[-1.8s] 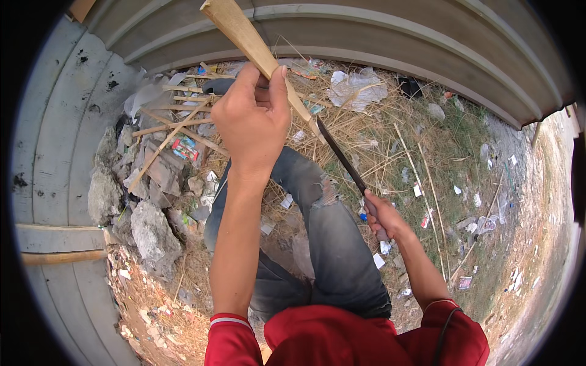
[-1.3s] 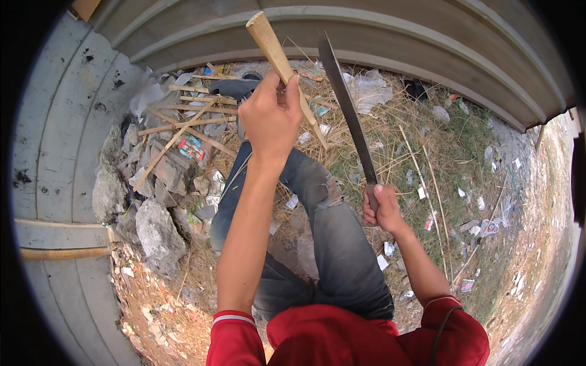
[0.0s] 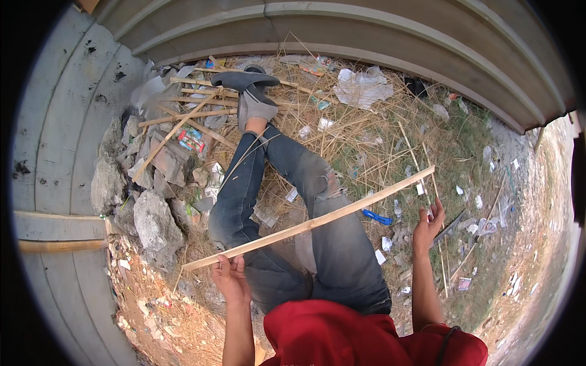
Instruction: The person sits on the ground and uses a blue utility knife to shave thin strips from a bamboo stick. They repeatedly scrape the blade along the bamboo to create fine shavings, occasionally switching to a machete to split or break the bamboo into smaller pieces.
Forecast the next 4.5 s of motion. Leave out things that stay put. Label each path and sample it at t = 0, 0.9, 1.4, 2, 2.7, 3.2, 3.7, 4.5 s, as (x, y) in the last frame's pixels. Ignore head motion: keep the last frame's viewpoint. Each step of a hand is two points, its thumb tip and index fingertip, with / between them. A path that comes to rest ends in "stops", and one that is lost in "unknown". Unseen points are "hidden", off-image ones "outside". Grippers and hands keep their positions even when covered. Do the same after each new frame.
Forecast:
long flat bamboo strip: (309, 224) (312, 235) (299, 224) (294, 256) (251, 247) (185, 222) (209, 180) (216, 171)
blue utility knife: (376, 217) (376, 217) (376, 217) (381, 211) (384, 197) (158, 213) (231, 178) (227, 151)
left hand: (218, 257)/(223, 251) (307, 240)/(299, 231) (294, 254)/(292, 248) (294, 288)/(287, 263) (258, 289)/(249, 263) (167, 211)/(175, 173) (204, 187)/(210, 160) (221, 168)/(219, 158)
right hand: (423, 209)/(436, 199) outside (378, 224)/(380, 214) (382, 220)/(387, 213) (378, 192)/(381, 184) (173, 228)/(204, 202) (226, 190)/(248, 180) (226, 161)/(244, 157)

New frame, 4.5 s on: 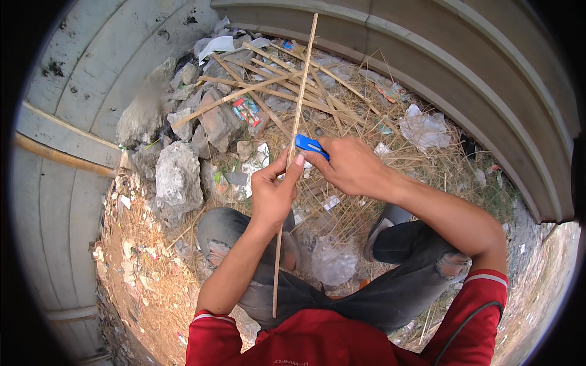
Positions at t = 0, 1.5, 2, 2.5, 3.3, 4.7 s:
long flat bamboo strip: (291, 160) (306, 177) (308, 185) (320, 211) (303, 187) (312, 201)
blue utility knife: (313, 146) (332, 172) (332, 169) (442, 94) (326, 168) (414, 89)
left hand: (301, 160)/(296, 147) (312, 181)/(321, 183) (316, 187)/(323, 189) (317, 226)/(325, 219) (308, 194)/(318, 190) (313, 215)/(316, 199)
right hand: (312, 156)/(324, 158) (320, 182)/(347, 186) (322, 176)/(350, 180) (437, 90)/(446, 113) (317, 175)/(343, 179) (407, 93)/(419, 119)

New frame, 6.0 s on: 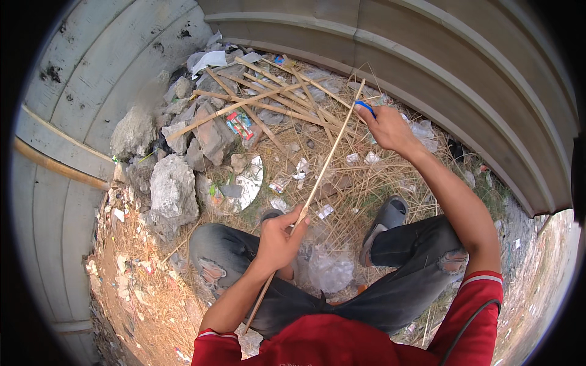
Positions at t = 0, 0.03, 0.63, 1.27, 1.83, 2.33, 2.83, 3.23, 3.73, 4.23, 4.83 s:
long flat bamboo strip: (307, 206) (310, 209) (299, 194) (316, 213) (297, 196) (328, 214) (318, 201) (300, 203) (304, 209) (313, 196) (317, 208)
blue utility knife: (366, 108) (377, 104) (324, 183) (397, 96) (314, 198) (409, 101) (378, 97) (344, 151) (344, 135) (384, 105) (381, 108)
left hand: (305, 222)/(302, 210) (309, 224)/(306, 211) (301, 206)/(300, 192) (315, 228)/(315, 212) (295, 202)/(308, 206) (317, 227)/(328, 220) (306, 212)/(325, 202) (294, 204)/(305, 190) (304, 215)/(308, 197) (312, 222)/(305, 195) (311, 231)/(306, 206)
right hand: (357, 108)/(377, 130) (370, 103)/(387, 126) (317, 189)/(341, 193) (390, 97)/(401, 120) (310, 200)/(332, 200) (398, 96)/(407, 119) (364, 101)/(363, 110) (332, 159)/(345, 165) (341, 133)/(363, 148) (381, 110)/(394, 130) (368, 118)/(383, 134)

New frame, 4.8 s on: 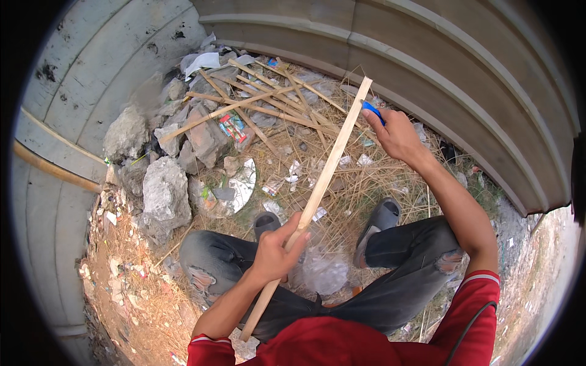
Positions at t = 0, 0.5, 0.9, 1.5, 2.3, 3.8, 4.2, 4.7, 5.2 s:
long flat bamboo strip: (309, 210) (291, 206) (313, 215) (285, 211) (290, 201) (297, 203) (323, 219) (314, 205) (300, 205)
blue utility knife: (374, 112) (320, 177) (402, 96) (307, 194) (312, 200) (323, 191) (410, 92) (387, 94) (336, 176)
left hand: (304, 234)/(298, 209) (298, 222)/(290, 202) (308, 239)/(305, 216) (285, 208)/(299, 199) (289, 213)/(299, 191) (305, 221)/(296, 191) (311, 247)/(309, 216) (313, 236)/(306, 202) (305, 233)/(296, 203)
right hand: (361, 122)/(375, 137) (316, 180)/(336, 181) (398, 97)/(408, 120) (306, 189)/(327, 191) (307, 206)/(329, 207) (317, 196)/(338, 197) (400, 88)/(407, 112) (383, 99)/(382, 112) (330, 183)/(347, 182)

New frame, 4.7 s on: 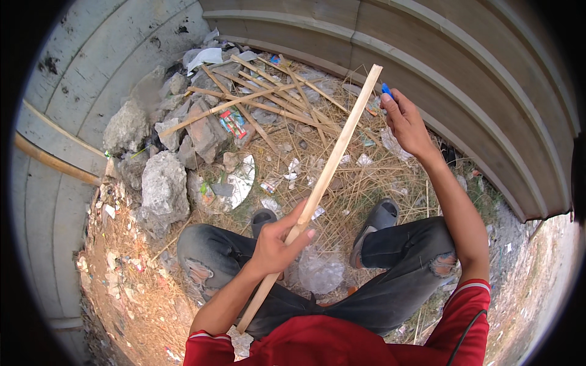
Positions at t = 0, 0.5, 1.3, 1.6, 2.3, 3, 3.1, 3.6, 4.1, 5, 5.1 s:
long flat bamboo strip: (311, 203) (297, 203) (315, 232) (308, 212) (302, 202) (293, 212) (292, 207) (291, 207) (287, 210) (310, 220) (310, 218)
blue utility knife: (387, 92) (334, 174) (427, 88) (387, 95) (342, 159) (341, 142) (340, 134) (398, 95) (327, 171) (396, 108) (393, 107)
left hand: (309, 234)/(303, 199) (301, 230)/(294, 200) (310, 255)/(312, 226) (306, 241)/(303, 209) (300, 222)/(304, 197) (299, 225)/(296, 195) (300, 225)/(298, 195) (292, 238)/(287, 208) (292, 232)/(286, 204) (302, 249)/(302, 218) (304, 248)/(302, 216)
right hand: (383, 98)/(382, 110) (328, 181)/(345, 180) (419, 88)/(422, 109) (378, 99)/(376, 113) (333, 166)/(348, 171) (330, 145)/(354, 152) (331, 141)/(353, 148) (393, 96)/(400, 115) (319, 178)/(338, 177) (383, 100)/(375, 109) (377, 103)/(368, 107)

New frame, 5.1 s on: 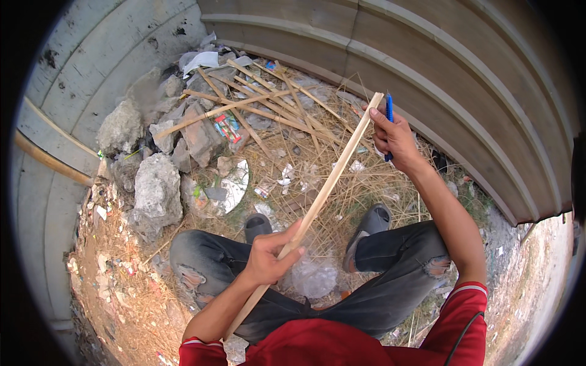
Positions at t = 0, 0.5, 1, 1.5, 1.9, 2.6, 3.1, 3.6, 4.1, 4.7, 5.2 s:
long flat bamboo strip: (307, 221) (295, 230) (284, 225) (293, 233) (274, 225) (278, 223) (278, 228) (284, 220) (302, 233) (286, 229) (230, 188)
blue utility knife: (389, 114) (348, 148) (321, 167) (350, 117) (367, 126) (367, 130) (323, 143) (350, 144) (387, 100) (357, 117) (366, 127)
left hand: (300, 251)/(299, 220) (302, 234)/(296, 202) (291, 228)/(288, 203) (306, 231)/(303, 204) (283, 223)/(276, 197) (286, 225)/(280, 200) (290, 224)/(285, 201) (284, 219)/(294, 198) (294, 236)/(311, 221) (281, 226)/(303, 210) (217, 198)/(236, 173)
right hand: (373, 110)/(364, 114) (326, 164)/(332, 163) (319, 164)/(335, 167) (353, 116)/(367, 124) (358, 128)/(370, 145) (358, 129)/(370, 146) (325, 145)/(344, 153) (343, 148)/(360, 162) (375, 103)/(385, 125) (352, 119)/(365, 139) (359, 126)/(373, 147)

